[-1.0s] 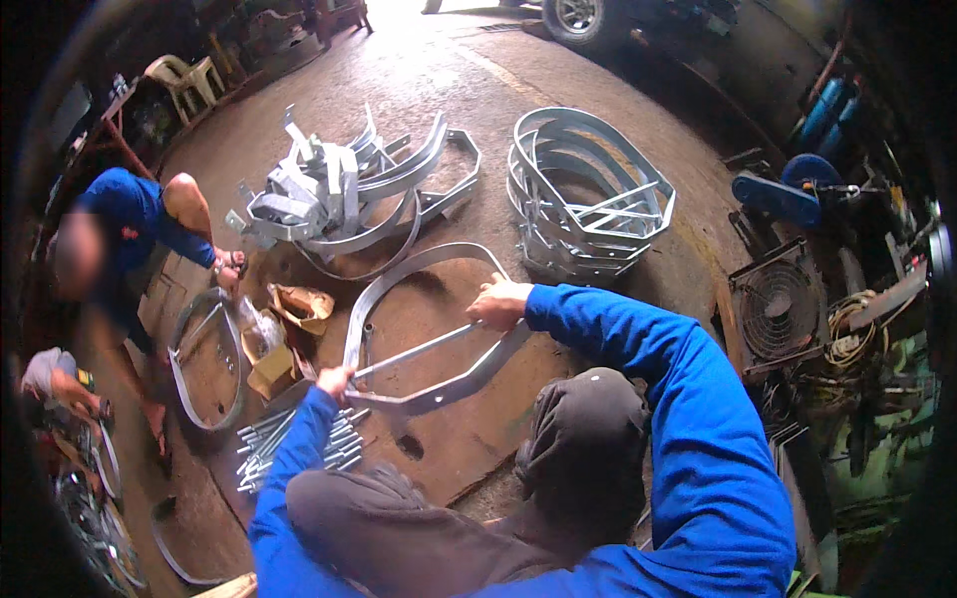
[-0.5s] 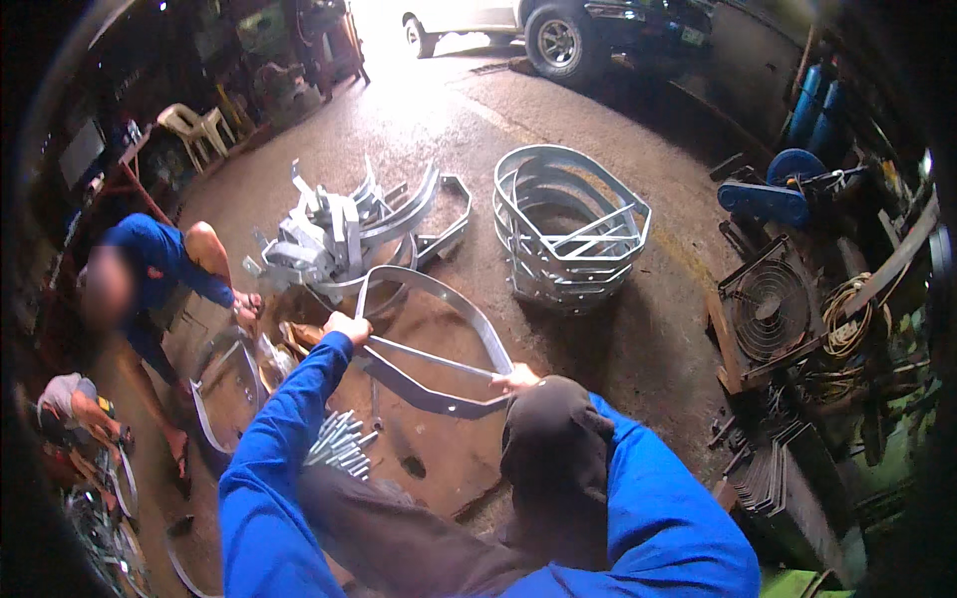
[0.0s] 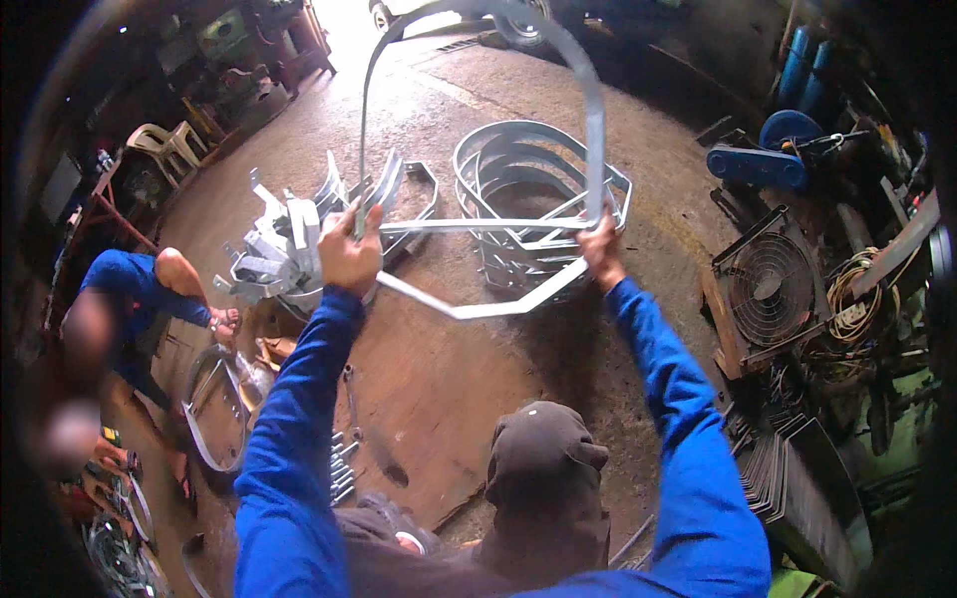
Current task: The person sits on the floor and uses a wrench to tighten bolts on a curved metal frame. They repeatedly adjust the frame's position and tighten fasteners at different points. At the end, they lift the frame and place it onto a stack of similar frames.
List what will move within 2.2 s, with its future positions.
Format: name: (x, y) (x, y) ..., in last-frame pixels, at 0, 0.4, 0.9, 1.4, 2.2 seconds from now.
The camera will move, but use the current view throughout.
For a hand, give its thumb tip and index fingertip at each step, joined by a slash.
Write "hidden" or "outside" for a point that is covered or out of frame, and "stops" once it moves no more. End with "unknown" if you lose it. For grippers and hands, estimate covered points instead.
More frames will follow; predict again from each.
curved galvanized metal frame with crossbar: (481, 172) (539, 160) (540, 181) (546, 183) (549, 181)
left hand: (376, 210)/(358, 202) (456, 175)/(452, 184) (480, 201)/(452, 185) (481, 200)/(469, 200) (486, 197)/(472, 193)
right hand: (571, 225)/(587, 206) (623, 178)/(631, 157) (603, 200)/(619, 171) (616, 175)/(617, 164) (623, 181)/(634, 174)

